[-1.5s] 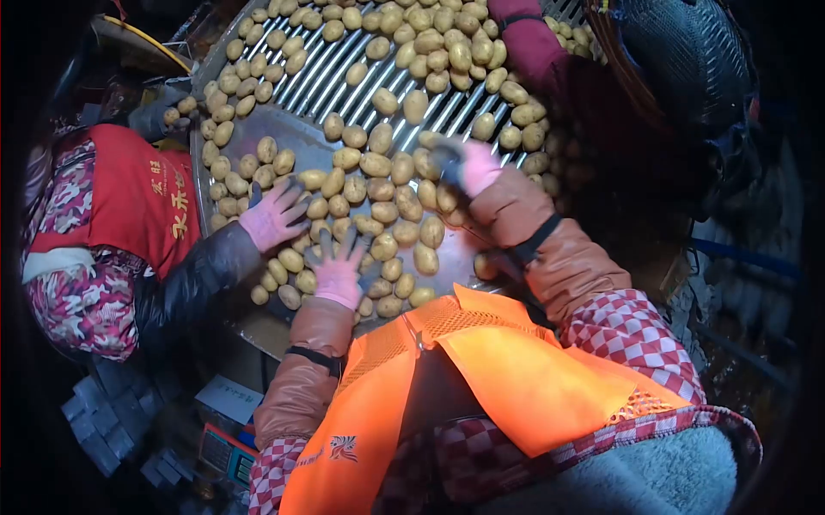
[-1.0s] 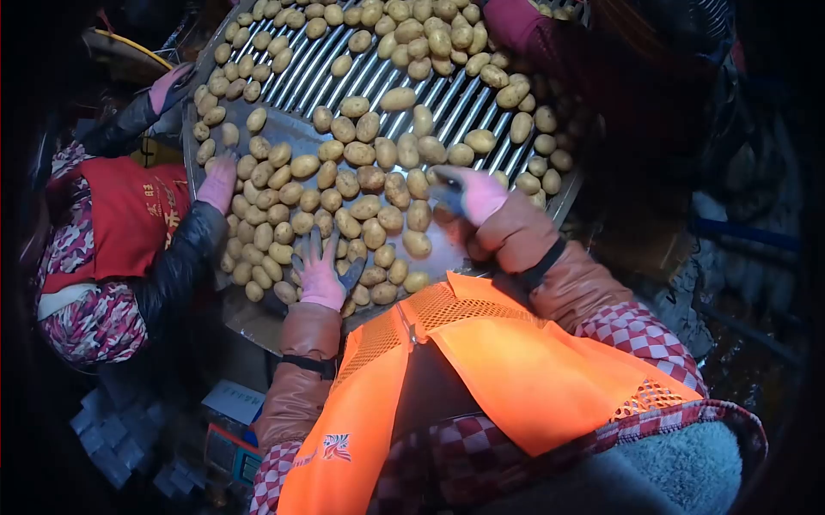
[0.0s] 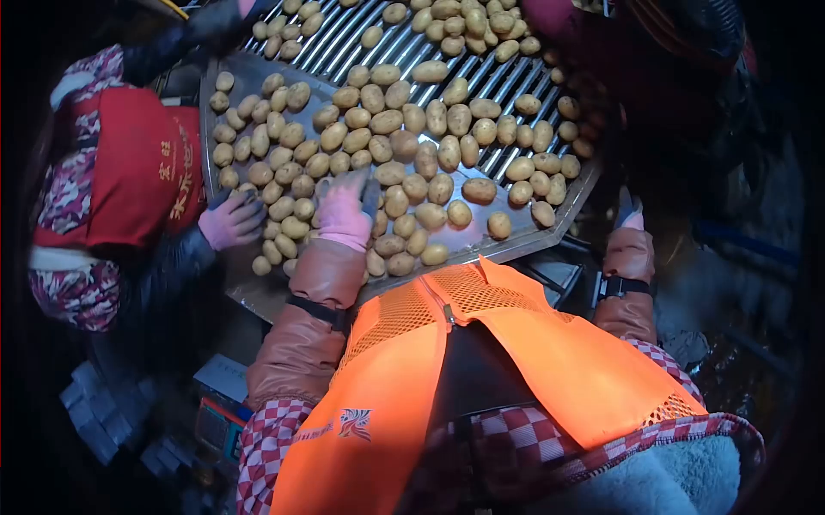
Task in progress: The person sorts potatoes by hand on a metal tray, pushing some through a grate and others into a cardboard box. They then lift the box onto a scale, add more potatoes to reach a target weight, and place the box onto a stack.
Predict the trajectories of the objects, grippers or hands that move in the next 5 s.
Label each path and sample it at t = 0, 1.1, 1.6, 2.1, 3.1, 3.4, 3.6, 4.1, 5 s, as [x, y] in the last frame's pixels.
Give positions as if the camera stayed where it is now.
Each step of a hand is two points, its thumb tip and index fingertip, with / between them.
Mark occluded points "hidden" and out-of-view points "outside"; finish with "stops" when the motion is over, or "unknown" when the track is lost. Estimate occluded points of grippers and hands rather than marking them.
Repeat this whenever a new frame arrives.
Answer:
yellow potato: [499, 225] [496, 242] [495, 237] hidden hidden hidden hidden hidden hidden
left hand: [379, 191]/[370, 170] [322, 238]/[310, 218] [348, 257]/[337, 237] [341, 222]/[331, 199] [366, 145]/[347, 121] [407, 206]/[391, 179] [359, 239]/[344, 217] [344, 278]/[335, 256] [297, 221]/[284, 195]
right hand: [620, 182]/[620, 180] [491, 229]/[487, 212] [487, 133]/[500, 107] [424, 246]/[413, 221] [470, 230]/[471, 190] [619, 200]/[629, 195] [582, 183]/[587, 169] [387, 239]/[373, 197] [366, 253]/[351, 227]

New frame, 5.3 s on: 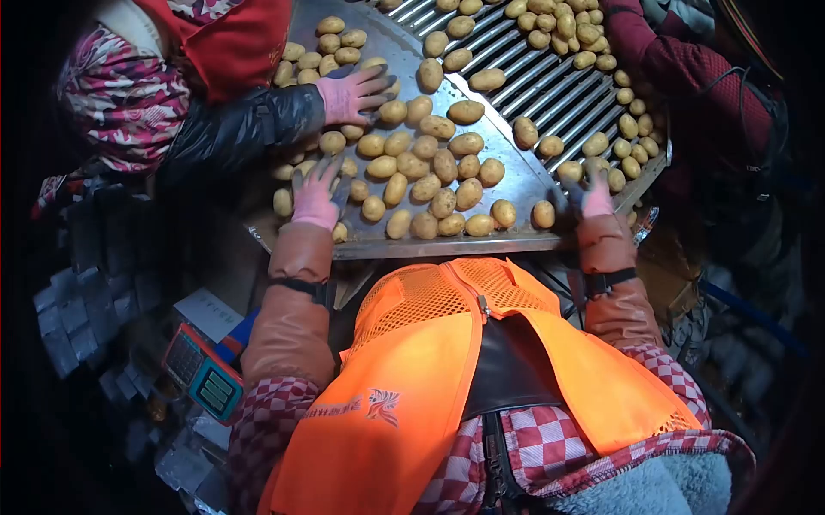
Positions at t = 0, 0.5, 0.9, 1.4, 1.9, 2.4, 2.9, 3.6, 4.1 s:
yellow potato: hidden hidden [494, 188] [570, 233] [620, 279] hidden hidden hidden hidden
left hand: [341, 183]/[339, 159] [365, 220]/[366, 198] [457, 187]/[452, 165] [481, 169]/[483, 156] [445, 199]/[452, 182] [464, 193]/[463, 174] [378, 202]/[365, 182] [380, 172]/[369, 156] [399, 203]/[393, 175]
right hand: [557, 182]/[582, 156] [494, 148]/[495, 127] [512, 181]/[500, 160] [573, 202]/[557, 192] [618, 284]/[615, 267] [553, 186]/[557, 163] [452, 114]/[459, 83] [533, 184]/[544, 145] [434, 173]/[417, 132]

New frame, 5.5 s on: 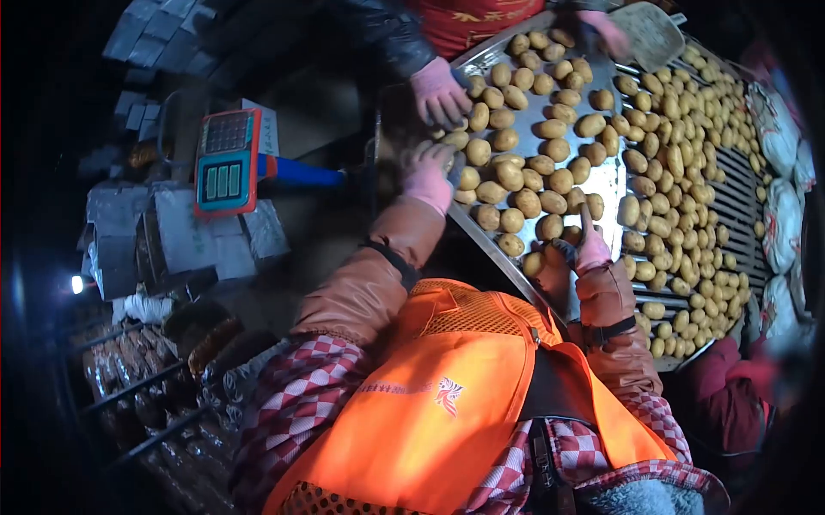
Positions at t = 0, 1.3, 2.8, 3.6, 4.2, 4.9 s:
plastic-lined cardboard box of potatoes: [404, 144] [426, 160] [415, 169] [411, 169] [408, 167] [402, 164]
left hand: [464, 165]/[460, 154] [371, 207]/[370, 196] [360, 186]/[354, 187] [407, 221]/[415, 200] [417, 230]/[414, 226] [382, 214]/[384, 210]
right hand: [556, 245]/[587, 202] [460, 165]/[466, 128] [527, 192]/[530, 171] [524, 193]/[530, 172] [506, 177]/[505, 152] [415, 227]/[410, 216]

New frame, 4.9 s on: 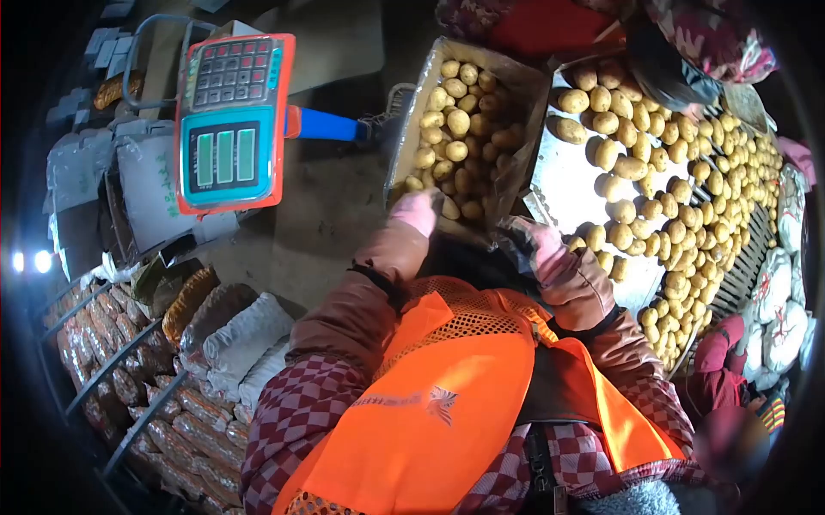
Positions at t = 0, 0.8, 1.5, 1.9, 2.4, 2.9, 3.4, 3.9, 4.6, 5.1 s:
yellow potato: hidden [477, 222] [500, 272] [567, 262] hidden hidden hidden hidden hidden hidden
yellow potato: hidden hidden [475, 213] [556, 225] hidden hidden hidden hidden hidden hidden
yellow potato: hidden hidden hidden hidden hidden hidden [523, 250] [600, 280] [576, 282] [569, 322]
left hand: [435, 197]/[434, 190] [470, 190]/[469, 183] [476, 198]/[475, 188] [461, 182]/[459, 174] [458, 171]/[457, 161] [474, 151]/[470, 138] [462, 189]/[460, 201] [408, 195]/[402, 193] [373, 162]/[364, 163] [427, 159]/[425, 156]
right hand: [504, 241]/[499, 227] [505, 228]/[492, 212] [498, 248]/[490, 218] [576, 235]/[556, 203] [639, 275]/[624, 248] [554, 266]/[535, 242] [537, 240]/[522, 228] [613, 259]/[597, 257] [591, 260]/[574, 258] [592, 306]/[576, 302]

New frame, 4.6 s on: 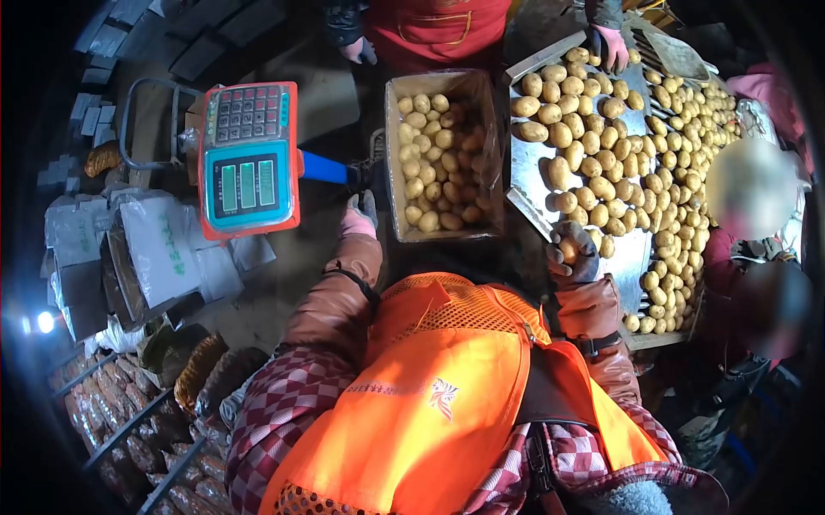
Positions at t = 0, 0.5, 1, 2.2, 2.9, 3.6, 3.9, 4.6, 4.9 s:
empty white plastic-lined cardboard box: [232, 130] [232, 130] [232, 130] [232, 130] [232, 130] [232, 130] [135, 269] [154, 284] [275, 333]
yellow potato: [569, 250] [574, 290] hidden hidden hidden hidden hidden hidden hidden
left hand: [368, 197]/[360, 200] [415, 185]/[413, 185] [394, 194]/[395, 195] [454, 220]/[450, 198] [301, 284]/[305, 281] [195, 327]/[192, 325] [139, 282]/[133, 285] [187, 332]/[189, 327] [258, 366]/[260, 357]
right hand: [576, 227]/[561, 230] [590, 270]/[575, 271] [599, 397]/[602, 390] [594, 286]/[590, 273] [419, 337]/[427, 321] [405, 303]/[410, 298] [372, 334]/[379, 330] [365, 389]/[376, 387] [425, 426]/[434, 426]

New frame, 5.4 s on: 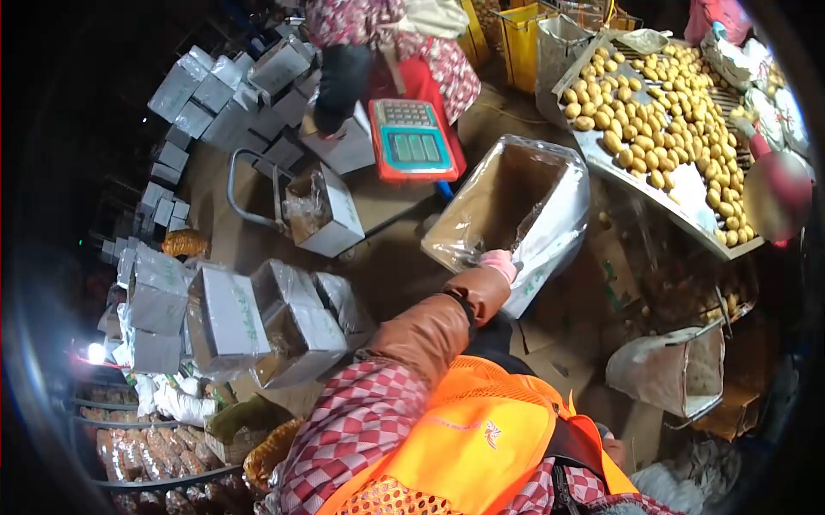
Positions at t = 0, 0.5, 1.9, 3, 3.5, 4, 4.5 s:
empty white plastic-lined cardboard box: [509, 221] [517, 172] [550, 175] [560, 117] stops
yellow potato: hidden hidden hidden hidden [690, 132] [744, 206] hidden
left hand: [496, 261]/[495, 262] [553, 203]/[546, 204] [528, 206]/[516, 206] [592, 140]/[585, 135] [632, 136]/[625, 121] [632, 135]/[637, 127] [649, 142]/[648, 125]
right hand: [602, 411]/[607, 409] [637, 329]/[634, 328] [671, 168]/[667, 173] [683, 145]/[689, 135] [681, 133]/[676, 131] [748, 191]/[741, 197] [748, 191]/[753, 193]

